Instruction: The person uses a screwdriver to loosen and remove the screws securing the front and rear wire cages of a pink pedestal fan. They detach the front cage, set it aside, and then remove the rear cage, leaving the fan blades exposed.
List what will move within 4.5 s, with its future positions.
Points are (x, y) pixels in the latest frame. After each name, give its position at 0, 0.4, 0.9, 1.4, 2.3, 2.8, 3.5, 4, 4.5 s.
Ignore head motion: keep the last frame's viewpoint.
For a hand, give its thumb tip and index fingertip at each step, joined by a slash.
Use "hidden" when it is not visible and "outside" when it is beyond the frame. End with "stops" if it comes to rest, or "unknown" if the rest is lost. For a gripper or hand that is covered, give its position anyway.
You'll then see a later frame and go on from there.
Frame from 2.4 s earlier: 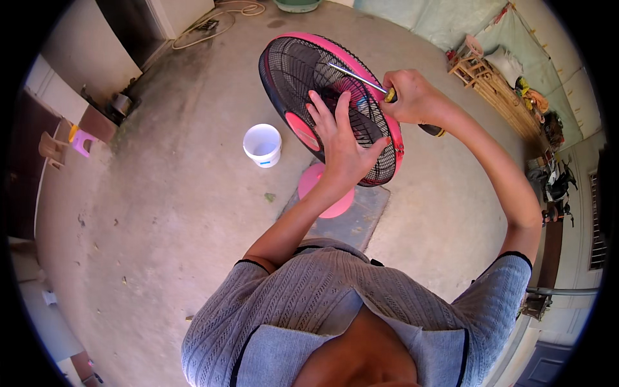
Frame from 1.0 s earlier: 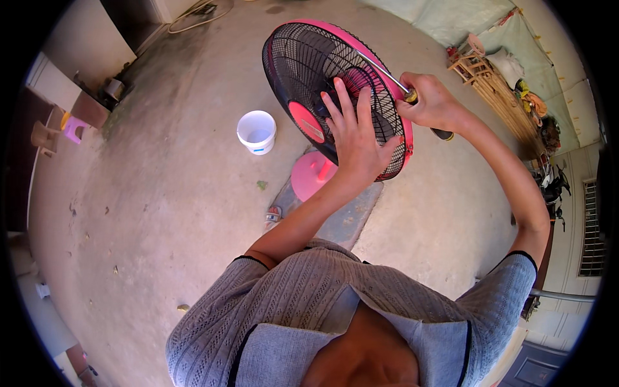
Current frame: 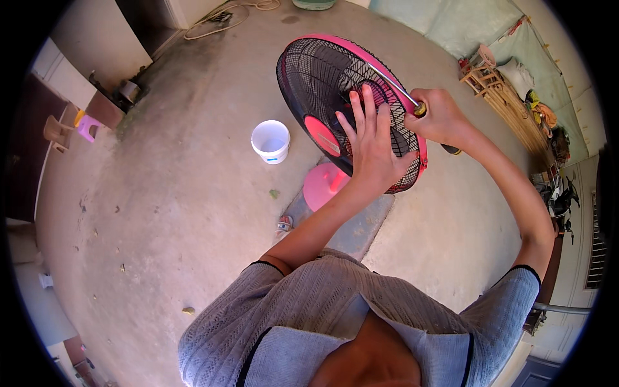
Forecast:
black and yellow screwdriver: (420, 108) (418, 112) (423, 110) (419, 102) (420, 104) (419, 113) (418, 118) (421, 135) (370, 213)
left hand: (411, 155)/(387, 106) (410, 150)/(388, 92) (410, 151)/(395, 101) (410, 150)/(394, 100) (379, 81)/(386, 58) (373, 76)/(382, 69) (367, 82)/(396, 64) (364, 90)/(390, 76) (356, 89)/(379, 67)
right hand: (412, 118)/(415, 111) (409, 119)/(412, 113) (412, 122)/(416, 116) (408, 115)/(417, 117) (406, 113)/(413, 115) (406, 118)/(411, 119) (405, 120)/(410, 120) (402, 122)/(417, 119) (369, 195)/(392, 187)

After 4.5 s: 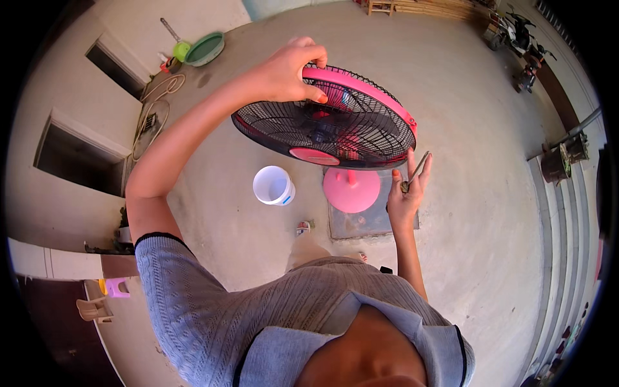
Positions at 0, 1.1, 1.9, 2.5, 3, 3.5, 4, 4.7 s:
black and yellow screwdriver: (406, 185) (333, 142) (336, 145) (333, 140) (330, 134) (329, 127) (332, 127) (337, 130)
black wire front fan cage: (322, 129) (301, 123) stops
pink pedestal fan: (329, 106) (310, 107) (300, 105) (306, 107) (307, 108) (305, 110) (309, 110) (309, 106)
left hand: (320, 99)/(321, 65) (349, 72)/(368, 82) (317, 80)/(322, 74) (319, 74)/(322, 64) (320, 72)/(319, 62) (314, 77)/(312, 66) (313, 80)/(318, 70) (325, 82)/(325, 68)
right hand: (395, 171)/(407, 151) (330, 126)/(335, 101) (333, 130)/(338, 105) (329, 126)/(334, 102) (327, 124)/(331, 100) (328, 119)/(331, 97) (333, 121)/(335, 97) (336, 119)/(338, 95)

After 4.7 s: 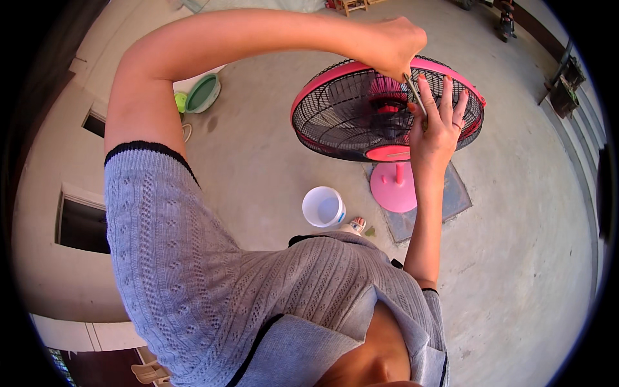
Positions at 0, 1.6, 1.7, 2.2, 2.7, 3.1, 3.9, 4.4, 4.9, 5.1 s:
black and yellow screwdriver: (425, 116) (412, 120) (410, 120) (447, 126) (445, 131) (443, 133) (388, 179) (373, 176) (370, 173) (368, 173)
black wire front fan cage: (387, 121) (394, 124) (397, 122) (399, 121) (401, 122) (405, 126) (371, 117) (367, 115) stops
left hand: (397, 70)/(395, 55) (418, 74)/(424, 56) (412, 69)/(422, 54) (418, 71)/(424, 58) (429, 67)/(440, 59) (446, 78)/(464, 71) (440, 60)/(445, 53) (443, 58)/(445, 56) (443, 61)/(449, 65) (442, 60)/(445, 61)
right hand: (415, 106)/(419, 79) (412, 114)/(413, 84) (409, 112)/(412, 82) (434, 113)/(451, 87) (435, 118)/(453, 94) (433, 120)/(452, 98) (392, 166)/(389, 165) (379, 164)/(378, 162) (376, 161)/(371, 161) (376, 161)/(371, 160)

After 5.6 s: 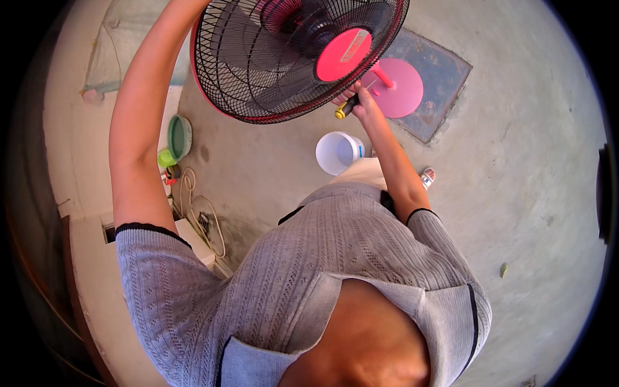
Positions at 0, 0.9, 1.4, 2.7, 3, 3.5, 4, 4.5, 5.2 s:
black and yellow screwdriver: (356, 98) (404, 68) (395, 66) (408, 80) (364, 95) (410, 48) (418, 28) (425, 38) (431, 47)
black wire front fan cage: (311, 44) (326, 38) (326, 40) (327, 52) (314, 54) (313, 46) (315, 40) (325, 39) (345, 64)
left hand: outside outside (166, 32)/(156, 25) (263, 116)/(277, 111) (271, 107)/(284, 104) (262, 111)/(280, 103) (258, 99)/(282, 86) (265, 91)/(290, 81) (259, 109)/(280, 94)
right hand: (353, 82)/(348, 84) (394, 46)/(392, 44) (385, 43)/(386, 41) (401, 62)/(401, 61) (359, 80)/(357, 76) (403, 29)/(402, 22) (413, 5)/(405, 7) (430, 15)/(420, 12) (432, 25)/(427, 20)

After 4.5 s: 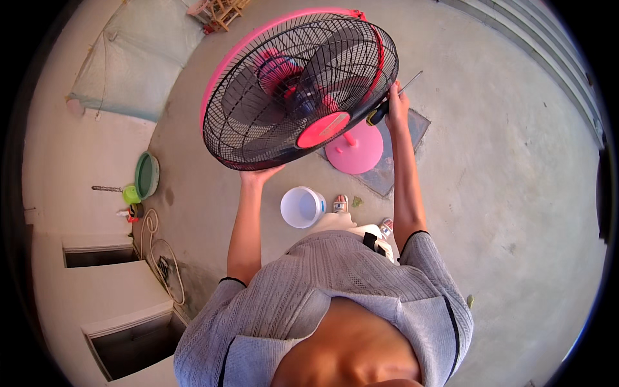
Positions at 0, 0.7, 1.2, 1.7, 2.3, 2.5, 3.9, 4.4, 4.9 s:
black and yellow screwdriver: (389, 103) (393, 110) (395, 121) (394, 124) (394, 119) (398, 120) (397, 122) (391, 117) (382, 113)
black wire front fan cage: (306, 103) (321, 126) (353, 154) (359, 153) (363, 149) (366, 156) (361, 153) (318, 125) (305, 117)
left hand: (248, 145)/(270, 138) (242, 161)/(261, 149) (262, 186)/(271, 174) (263, 181)/(274, 172) (265, 181)/(274, 174) (260, 180)/(270, 171) (263, 183)/(277, 174) (252, 174)/(277, 172) (245, 171)/(270, 172)
right hand: (395, 82)/(387, 80) (395, 91)/(391, 86) (404, 94)/(396, 89) (404, 99)/(402, 89) (406, 100)/(405, 90) (408, 101)/(407, 91) (404, 91)/(402, 83) (395, 98)/(387, 100) (385, 94)/(378, 94)

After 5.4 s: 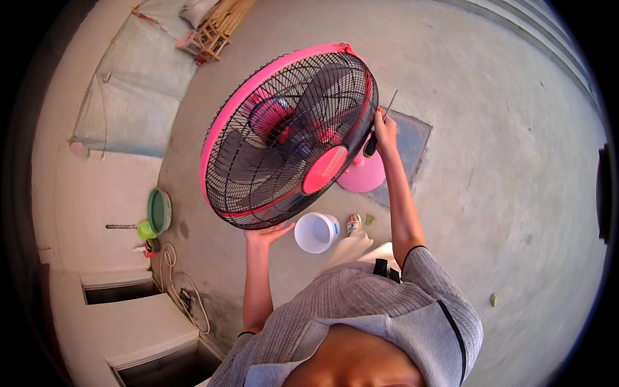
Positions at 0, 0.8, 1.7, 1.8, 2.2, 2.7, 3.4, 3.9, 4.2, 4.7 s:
black wire front fan cage: (302, 147) (300, 143) (339, 155) (348, 160) (353, 176) (354, 174) (341, 166) (329, 158) (329, 151) (327, 144)
left hand: (252, 208)/(276, 205) (251, 209)/(273, 204) (262, 218)/(269, 204) (263, 218)/(269, 205) (266, 219)/(273, 208) (269, 221)/(275, 213) (261, 215)/(266, 205) (249, 211)/(260, 201) (258, 207)/(264, 195) (261, 212)/(265, 204)
right hand: (378, 110)/(371, 110) (372, 104)/(366, 106) (382, 102)/(378, 97) (389, 101)/(387, 96) unknown

